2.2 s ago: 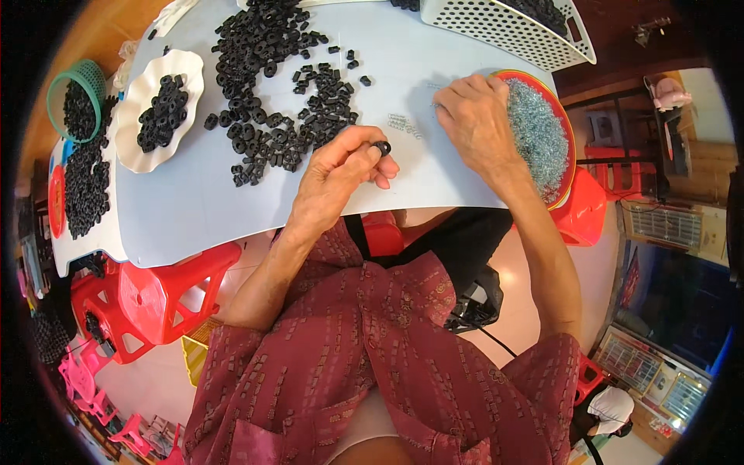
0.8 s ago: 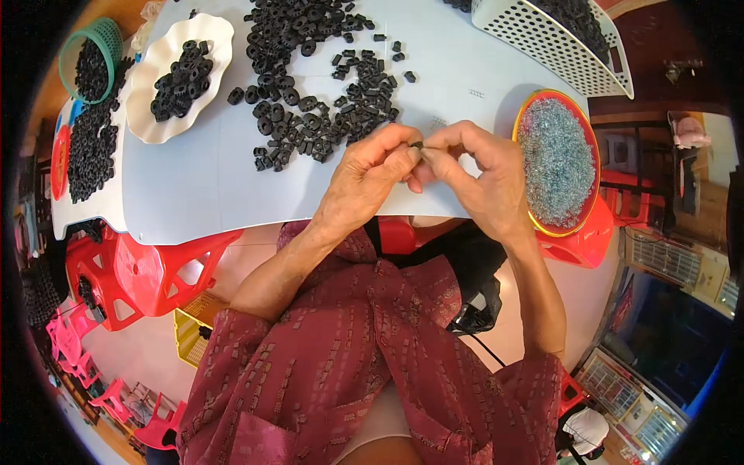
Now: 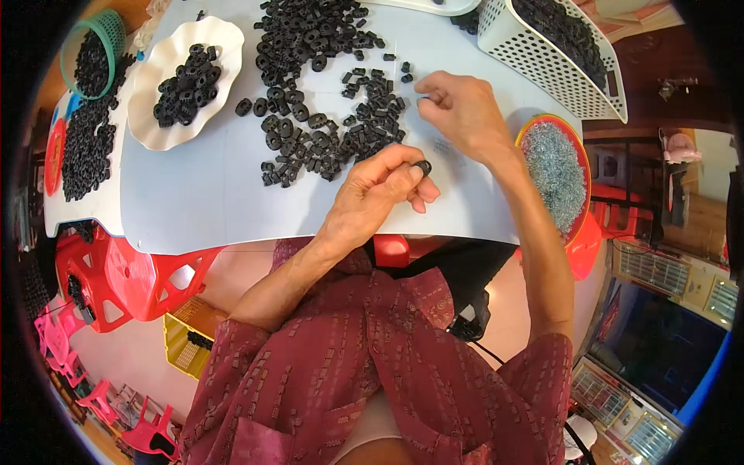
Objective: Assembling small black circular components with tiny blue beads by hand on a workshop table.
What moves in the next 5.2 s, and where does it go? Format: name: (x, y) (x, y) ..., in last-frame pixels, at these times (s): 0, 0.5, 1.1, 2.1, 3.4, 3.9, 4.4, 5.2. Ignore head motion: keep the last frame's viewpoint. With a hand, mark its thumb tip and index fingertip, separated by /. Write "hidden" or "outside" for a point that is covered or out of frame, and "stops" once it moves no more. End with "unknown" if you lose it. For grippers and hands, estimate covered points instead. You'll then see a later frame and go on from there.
black oval cord-lock shell: (422, 169) (423, 169) (429, 177) (431, 174) (430, 175) (431, 176) (433, 175) (437, 178)
small black plastic plunger: (423, 130) (432, 167) (437, 175) (436, 171) (455, 164) (450, 169) (444, 174) (446, 176)
left hand: (415, 171)/(426, 167) (418, 171)/(431, 169) (426, 180)/(436, 179) (423, 171)/(435, 173) (421, 175)/(433, 170) (423, 175)/(435, 170) (424, 175)/(438, 170) (431, 183)/(441, 181)
right hand: (427, 105)/(424, 91) (439, 165)/(433, 162) (447, 178)/(442, 168) (435, 189)/(444, 162) (460, 173)/(466, 163) (458, 170)/(456, 159) (453, 173)/(447, 162) (454, 181)/(448, 168)

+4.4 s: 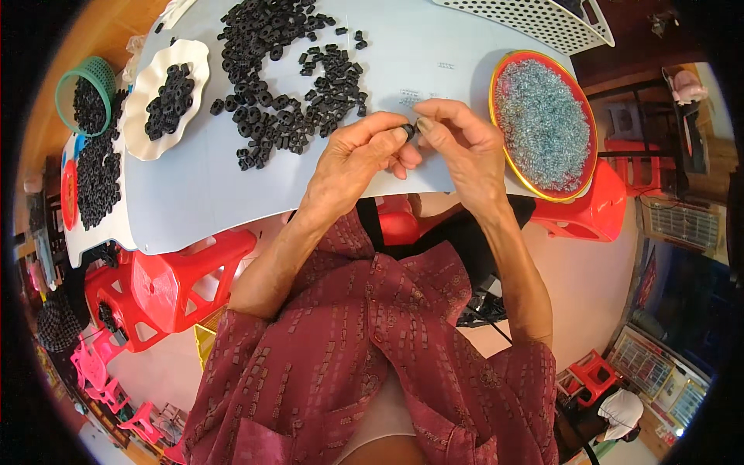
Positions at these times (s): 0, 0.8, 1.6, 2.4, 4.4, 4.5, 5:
left hand: (395, 132)/(412, 127) (404, 139)/(418, 137) (411, 134)/(421, 133) (404, 124)/(420, 128) (373, 160)/(376, 164) (376, 162)/(378, 164) (355, 146)/(369, 154)
right hand: (425, 125)/(418, 114) (431, 134)/(421, 122) (432, 136)/(429, 126) (416, 148)/(426, 109) (337, 47)/(327, 32) (286, 91)/(277, 77) (333, 91)/(315, 68)

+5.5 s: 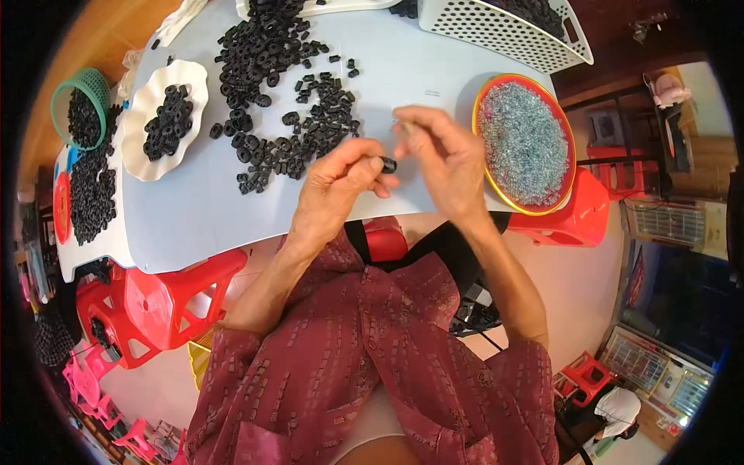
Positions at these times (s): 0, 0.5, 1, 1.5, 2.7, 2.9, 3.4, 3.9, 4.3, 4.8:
black oval cord-lock shell: (387, 165) (389, 143) (388, 141) (390, 143) (382, 154) (392, 146) (396, 149) (399, 157) (400, 161) (401, 153)
small black plastic plunger: (353, 73) (353, 73) (353, 73) (353, 73) (384, 148) (400, 138) (404, 145) (406, 155) (405, 161) (410, 149)
tiny metal spring: (432, 92) (428, 94) (396, 133) hidden hidden hidden hidden hidden hidden hidden
left hand: (375, 161)/(385, 155) (374, 145)/(390, 137) (376, 145)/(388, 135) (382, 145)/(395, 138) (375, 154)/(394, 148) (384, 150)/(399, 145) (390, 157)/(404, 149) (391, 160)/(408, 156) (395, 169)/(397, 157) (392, 152)/(409, 152)
right hand: (409, 131)/(400, 115) (434, 99)/(426, 87) (402, 135)/(401, 121) (403, 135)/(401, 129) (393, 146)/(384, 139) (412, 137)/(403, 128) (413, 149)/(405, 138) (416, 158)/(408, 152) (416, 164)/(408, 159) (413, 166)/(408, 147)

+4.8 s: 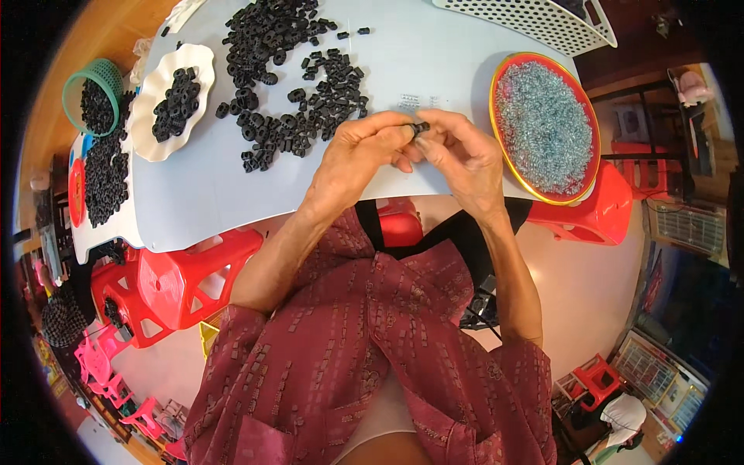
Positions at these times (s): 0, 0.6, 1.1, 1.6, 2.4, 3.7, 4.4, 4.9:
black oval cord-lock shell: (413, 130) (415, 134) (426, 130) (411, 120) (397, 111) (402, 114) (408, 120) (416, 127)
small black plastic plunger: (423, 127) (421, 132) (429, 131) (418, 122) (422, 133) hidden (412, 116) (422, 123)
left hand: (403, 129)/(422, 129) (407, 133)/(425, 137) (420, 139)/(421, 135) (395, 116)/(414, 119) (387, 111)/(405, 107) (391, 114)/(408, 110) (395, 123)/(414, 117) (403, 129)/(421, 126)
right hand: (425, 144)/(421, 124) (434, 135)/(424, 124) (439, 138)/(437, 130) (417, 133)/(418, 107) (428, 140)/(422, 123) (433, 133)/(429, 121) (423, 117)/(416, 106) (431, 127)/(420, 115)

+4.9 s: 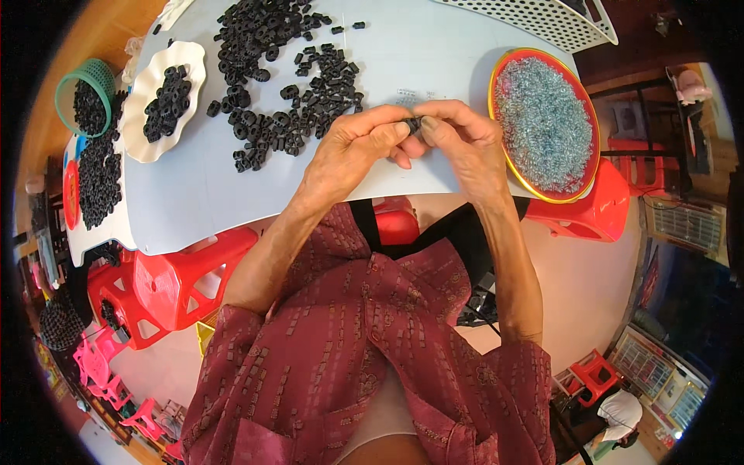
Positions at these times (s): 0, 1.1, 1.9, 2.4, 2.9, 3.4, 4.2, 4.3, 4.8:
left hand: (399, 126)/(417, 123) (402, 130)/(414, 125) (402, 119)/(413, 124) (403, 111)/(414, 125) (405, 116)/(415, 130) (410, 112)/(418, 129) (403, 116)/(415, 134) (407, 117)/(417, 134) (405, 124)/(413, 123)
right hand: (428, 124)/(416, 112) (424, 126)/(414, 114) (415, 135)/(414, 111) (404, 130)/(422, 99) (400, 134)/(415, 100) (402, 136)/(415, 97) (420, 127)/(417, 105) (423, 125)/(418, 105) (425, 126)/(424, 112)

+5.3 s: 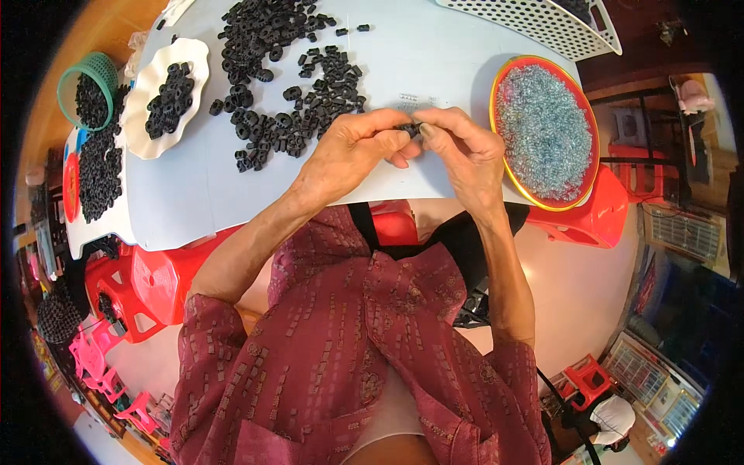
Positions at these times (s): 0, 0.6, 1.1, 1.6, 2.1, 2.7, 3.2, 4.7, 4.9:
black oval cord-lock shell: (407, 129) (409, 130) (421, 129) (421, 120) (419, 116) (417, 113) (415, 117) hidden hidden
small black plastic plunger: (416, 127) (416, 129) (425, 130) (424, 121) (423, 113) (420, 108) (419, 112) hidden hidden
left hand: (406, 136)/(418, 130) (406, 136)/(417, 136) (414, 135)/(418, 135) (411, 120)/(422, 129) (407, 113)/(423, 116) (400, 111)/(420, 121) (404, 111)/(423, 126) (384, 111)/(411, 134) (383, 113)/(410, 135)
right hand: (426, 132)/(420, 115) (425, 138)/(422, 127) (435, 136)/(431, 126) (428, 127)/(427, 116) (430, 121)/(426, 107) (407, 131)/(420, 97) (407, 134)/(418, 102) outside outside

